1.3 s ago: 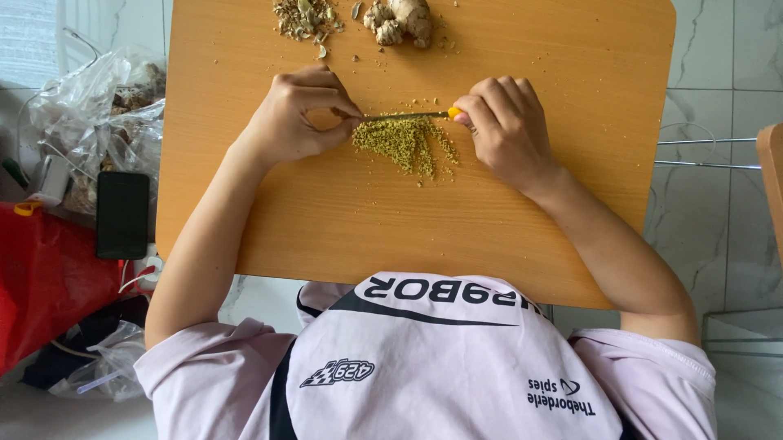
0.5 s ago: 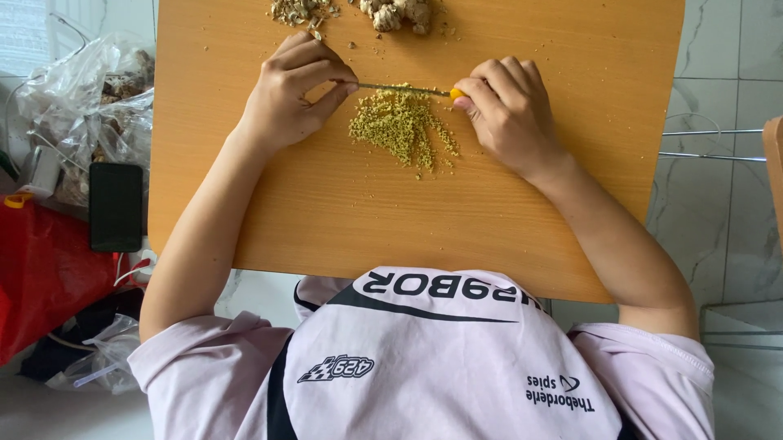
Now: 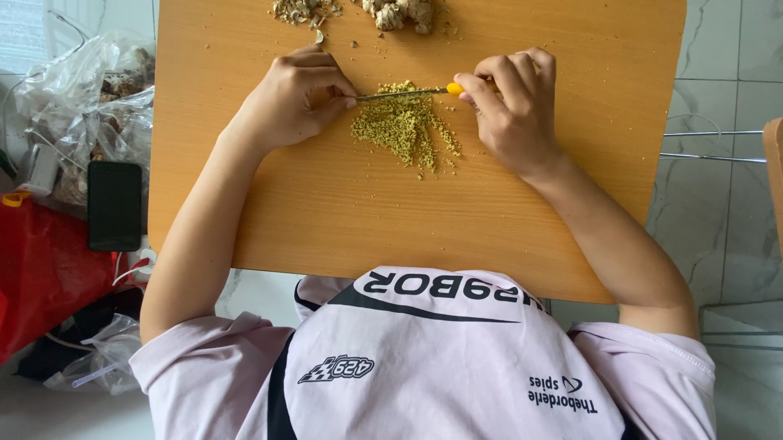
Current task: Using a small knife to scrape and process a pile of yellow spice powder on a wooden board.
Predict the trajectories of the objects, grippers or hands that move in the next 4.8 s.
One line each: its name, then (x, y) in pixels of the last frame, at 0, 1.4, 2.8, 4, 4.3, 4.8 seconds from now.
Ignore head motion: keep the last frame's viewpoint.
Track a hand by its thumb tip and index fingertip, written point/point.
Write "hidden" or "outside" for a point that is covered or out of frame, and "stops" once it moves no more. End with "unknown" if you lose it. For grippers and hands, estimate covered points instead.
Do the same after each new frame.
small knife with yellow handle: (425, 92) (425, 92) (432, 75) (424, 90) stops
left hand: (354, 98)/(353, 100) (355, 97)/(350, 97) (359, 80)/(355, 81) (353, 77)/(349, 80) (349, 76)/(348, 80) (351, 84)/(344, 88)
right hand: (464, 76)/(460, 79) (460, 80)/(463, 83) (470, 69)/(467, 63) (460, 92)/(463, 91) (455, 94)/(463, 91) (456, 81)/(461, 77)

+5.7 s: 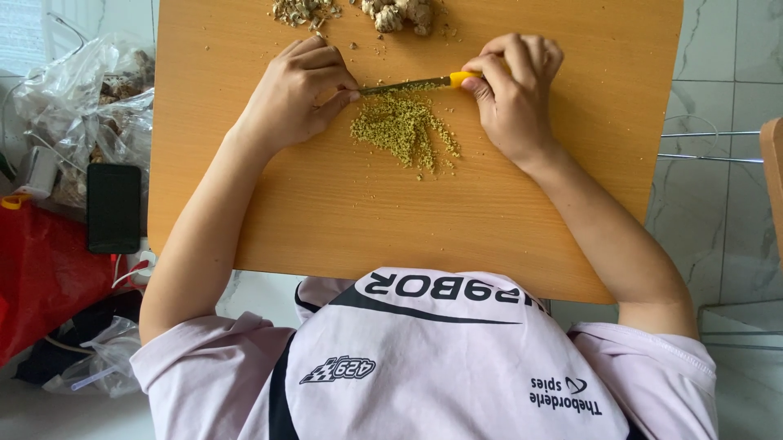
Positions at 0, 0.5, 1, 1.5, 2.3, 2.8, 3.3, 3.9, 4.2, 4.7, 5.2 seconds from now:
small knife with yellow handle: (428, 83) (428, 82) (425, 89) (424, 95) (424, 109) (427, 99) (427, 85) (427, 79) (426, 77) (425, 82) (423, 91)
right hand: (455, 78)/(470, 69) (459, 71)/(472, 75) (457, 83)/(472, 82) (448, 93)/(470, 87) (453, 114)/(466, 110) (455, 93)/(471, 92) (450, 74)/(474, 68) (453, 64)/(472, 64) (452, 69)/(470, 57) (454, 77)/(470, 71) (452, 88)/(474, 93)

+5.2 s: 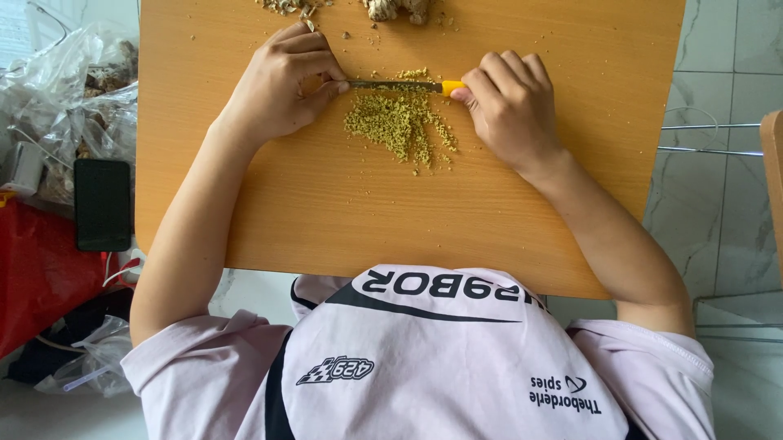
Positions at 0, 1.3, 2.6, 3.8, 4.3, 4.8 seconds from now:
small knife with yellow handle: (421, 86) (416, 103) (416, 101) (416, 104) (417, 102) (422, 87)
right hand: (450, 82)/(474, 88) (442, 115)/(464, 115) (440, 104)/(474, 115) (442, 106)/(465, 105) (441, 101)/(471, 108) (447, 71)/(473, 76)

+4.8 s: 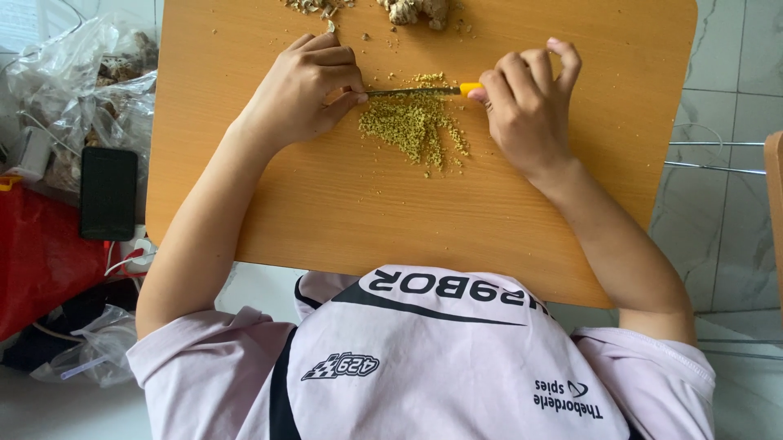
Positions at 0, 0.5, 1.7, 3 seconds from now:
small knife with yellow handle: (438, 90) (441, 85) (440, 73) (435, 59)
right hand: (464, 76)/(489, 82) (467, 72)/(493, 74) (477, 60)/(471, 56) (486, 35)/(484, 27)

